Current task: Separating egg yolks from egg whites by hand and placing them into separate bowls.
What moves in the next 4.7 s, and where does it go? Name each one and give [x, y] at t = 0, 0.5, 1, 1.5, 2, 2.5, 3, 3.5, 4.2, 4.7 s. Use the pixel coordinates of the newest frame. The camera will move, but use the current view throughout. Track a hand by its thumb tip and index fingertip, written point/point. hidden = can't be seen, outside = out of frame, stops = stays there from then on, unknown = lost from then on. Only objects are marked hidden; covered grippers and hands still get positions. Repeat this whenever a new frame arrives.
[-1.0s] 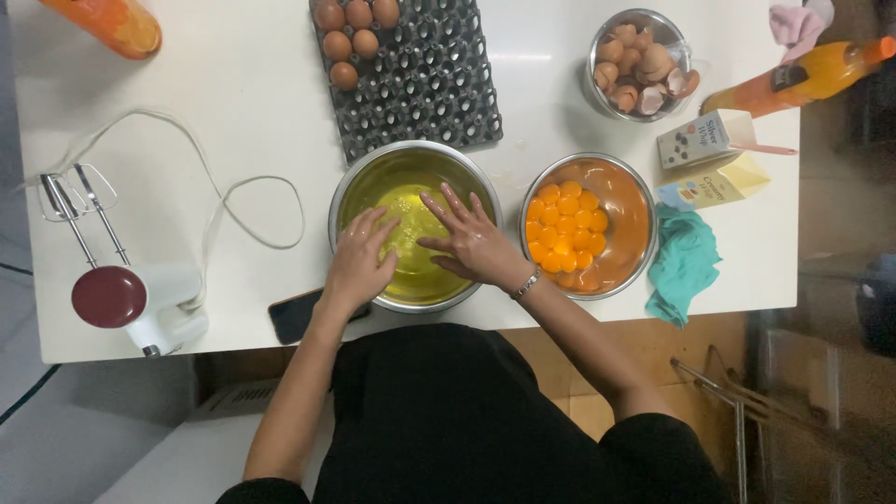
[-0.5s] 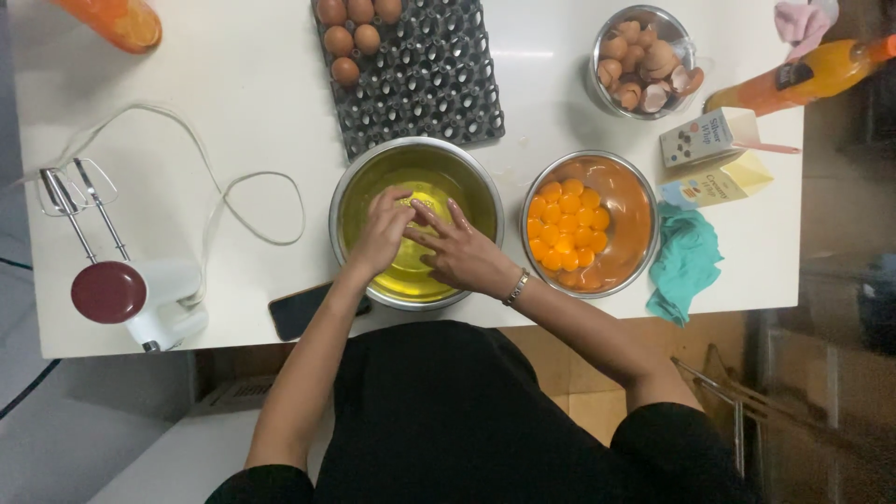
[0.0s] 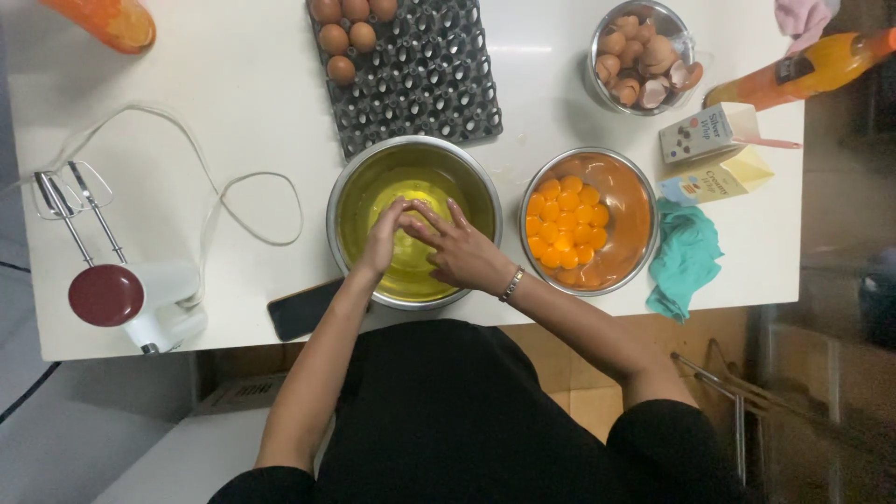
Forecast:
left hand: [397, 202]/[422, 205] [390, 219]/[390, 224] [417, 216]/[431, 221] [413, 215]/[429, 203] [382, 211]/[396, 229] [398, 212]/[405, 207] [372, 209]/[380, 203] [350, 208]/[403, 199] [350, 222]/[417, 215] [441, 278]/[441, 240]
right hand: [434, 277]/[442, 258] [441, 268]/[437, 246] [428, 290]/[429, 269] [424, 289]/[433, 269] [428, 280]/[424, 258] [470, 214]/[466, 211] [509, 211]/[506, 204] [428, 241]/[422, 207] [404, 234]/[395, 189] [483, 164]/[441, 148]

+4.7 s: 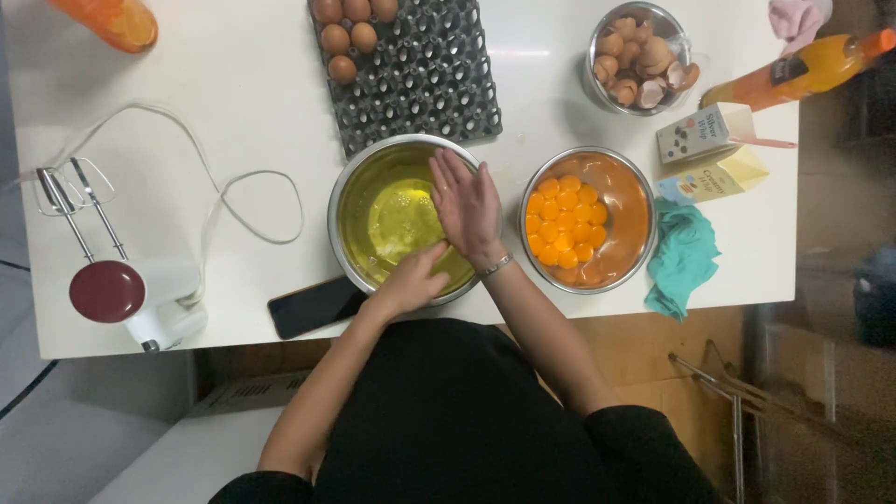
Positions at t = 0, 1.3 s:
left hand: [444, 276]/[443, 239] [400, 251]/[407, 208]
right hand: [485, 163]/[444, 148] [461, 210]/[447, 203]

